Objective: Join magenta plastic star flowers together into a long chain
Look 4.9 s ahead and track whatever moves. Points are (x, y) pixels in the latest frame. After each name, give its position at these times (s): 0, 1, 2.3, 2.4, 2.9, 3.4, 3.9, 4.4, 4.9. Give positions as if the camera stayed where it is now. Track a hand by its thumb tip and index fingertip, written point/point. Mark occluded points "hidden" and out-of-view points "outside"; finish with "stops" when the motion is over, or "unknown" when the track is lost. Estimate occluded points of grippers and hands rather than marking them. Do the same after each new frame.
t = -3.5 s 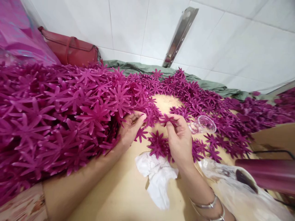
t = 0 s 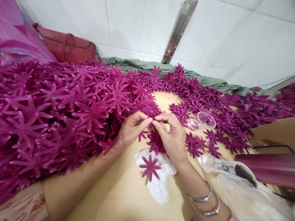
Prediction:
magenta plastic star flower: (153, 118) (171, 116) (156, 120) (155, 119) (152, 117) (154, 117) (152, 117) (155, 117) (157, 118)
left hand: (153, 118)/(147, 124) (145, 111)/(137, 115) (152, 118)/(152, 119) (150, 116)/(150, 117) (148, 114)/(147, 116) (149, 115)/(148, 112) (151, 119)/(150, 121) (152, 120)/(151, 117) (152, 120)/(150, 117)
right hand: (156, 120)/(156, 119) (174, 112)/(171, 115) (151, 121)/(155, 125) (153, 119)/(156, 125) (156, 119)/(155, 114) (159, 119)/(160, 123) (155, 120)/(155, 119) (158, 120)/(159, 123) (157, 121)/(164, 127)

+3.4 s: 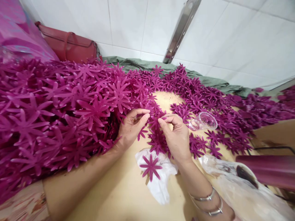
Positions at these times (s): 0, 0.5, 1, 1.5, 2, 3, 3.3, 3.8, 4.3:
magenta plastic star flower: (155, 117) (153, 117) (157, 117) (159, 117) (158, 119) (157, 118) (156, 118) (151, 116) (148, 111)
left hand: (150, 115)/(150, 112) (152, 119)/(151, 120) (153, 120)/(152, 117) (153, 119)/(152, 117) (152, 119)/(151, 121) (151, 116)/(148, 117) (152, 116)/(150, 120) (147, 113)/(143, 119) (143, 111)/(143, 114)
right hand: (160, 118)/(162, 123) (156, 120)/(156, 118) (160, 119)/(160, 122) (159, 120)/(166, 127) (154, 123)/(162, 131) (161, 118)/(163, 120) (157, 121)/(158, 125) (159, 121)/(159, 125) (203, 110)/(201, 121)

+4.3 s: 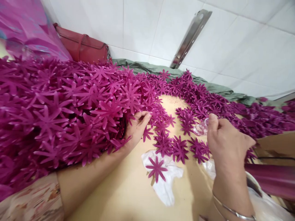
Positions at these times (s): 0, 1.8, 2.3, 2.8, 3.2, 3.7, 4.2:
magenta plastic star flower: (156, 114) (155, 113) (161, 119) (155, 115) (154, 116) (150, 108) (195, 158)
left hand: (151, 113)/(151, 116) (150, 116)/(152, 107) (158, 123)/(160, 114) (153, 121)/(151, 111) (152, 121)/(151, 109) (151, 116)/(149, 107) (180, 159)/(192, 159)
right hand: (210, 116)/(207, 127) (167, 125)/(163, 123) (160, 129)/(155, 123) (187, 119)/(187, 113) (187, 121)/(188, 112) (167, 127)/(165, 125) (140, 135)/(139, 127)

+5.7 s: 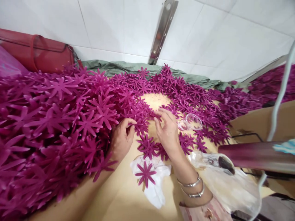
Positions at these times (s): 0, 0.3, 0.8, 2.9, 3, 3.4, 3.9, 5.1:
magenta plastic star flower: (140, 125) (134, 122) (141, 125) (139, 125) (140, 125) (139, 125) (138, 124) (142, 125)
left hand: (132, 126)/(135, 124) (128, 123)/(131, 121) (134, 127)/(142, 126) stops
right hand: (157, 118)/(154, 112) (165, 116)/(166, 107) (164, 108)/(162, 106) (148, 132)/(142, 124) (149, 131)/(144, 122) (143, 135)/(139, 126) (141, 137)/(135, 124) (158, 145)/(153, 137)

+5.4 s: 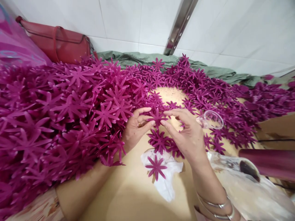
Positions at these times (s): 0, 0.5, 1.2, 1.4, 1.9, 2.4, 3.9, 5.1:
magenta plastic star flower: (157, 118) (158, 119) (158, 119) (157, 120) (158, 118) (160, 119) (151, 122) (157, 116)
left hand: (156, 122)/(151, 110) (156, 121)/(156, 120) (158, 121)/(157, 120) (157, 120)/(156, 121) (157, 122)/(155, 118) (156, 122)/(158, 119) (146, 112)/(145, 112) (153, 117)/(152, 112)
right hand: (164, 120)/(164, 114) (162, 120)/(159, 121) (161, 121)/(159, 124) (158, 122)/(159, 123) (159, 120)/(160, 118) (159, 121)/(162, 117) (171, 115)/(175, 112) (159, 121)/(162, 126)

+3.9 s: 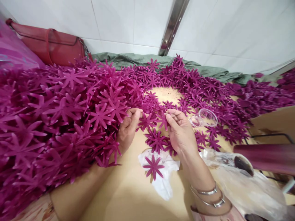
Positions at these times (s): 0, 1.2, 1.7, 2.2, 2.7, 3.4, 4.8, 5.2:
magenta plastic star flower: (147, 122) (152, 116) (156, 120) (146, 113) (148, 115) (150, 118) (154, 120) (153, 123)
magenta plastic star flower: (164, 118) (160, 119) (162, 122) (163, 119) (162, 120) (166, 119) (155, 120) (155, 123)
left hand: (141, 113)/(141, 112) (149, 117)/(148, 112) (157, 129)/(159, 125) (139, 113)/(140, 111) unknown
right hand: (166, 114)/(170, 111) (155, 121)/(158, 126) (155, 126)/(162, 129) (163, 117)/(165, 122) (162, 117)/(162, 106) (168, 114)/(173, 113) (157, 120)/(157, 123) (155, 121)/(153, 121)

